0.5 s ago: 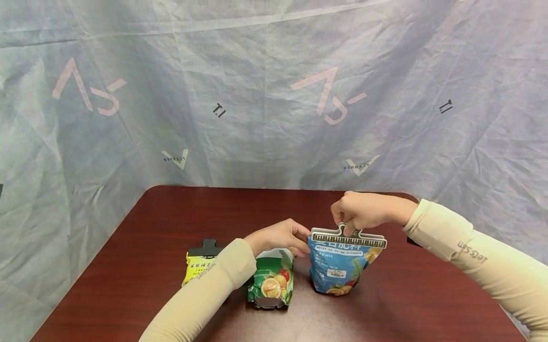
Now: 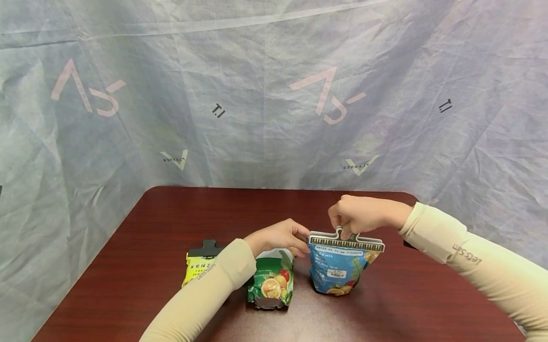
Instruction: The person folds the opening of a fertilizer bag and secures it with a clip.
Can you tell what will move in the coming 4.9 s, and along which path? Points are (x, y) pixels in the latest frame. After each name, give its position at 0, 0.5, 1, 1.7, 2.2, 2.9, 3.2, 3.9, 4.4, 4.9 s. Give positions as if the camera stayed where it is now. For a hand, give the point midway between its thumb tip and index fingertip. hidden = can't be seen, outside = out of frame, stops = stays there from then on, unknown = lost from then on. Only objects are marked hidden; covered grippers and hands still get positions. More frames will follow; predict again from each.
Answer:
right hand: (340, 237) (339, 240) (338, 241) (340, 240) (340, 239) (349, 226) (355, 223) (368, 236) (367, 246) (367, 248)

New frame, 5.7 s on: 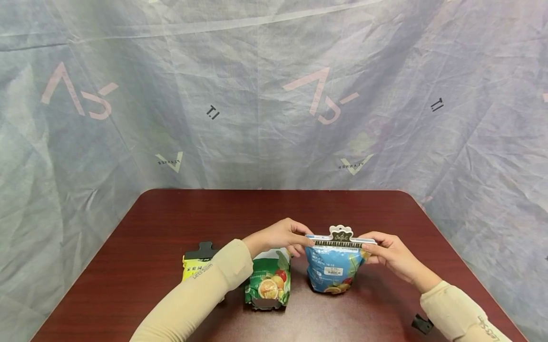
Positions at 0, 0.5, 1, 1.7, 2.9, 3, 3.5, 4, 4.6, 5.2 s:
wide piano-key patterned clip: (341, 239) (339, 239) (338, 238) (336, 238) (330, 238) (329, 239) (327, 240) stops
right hand: (362, 245) (360, 244) (360, 243) (357, 243) (349, 242) stops

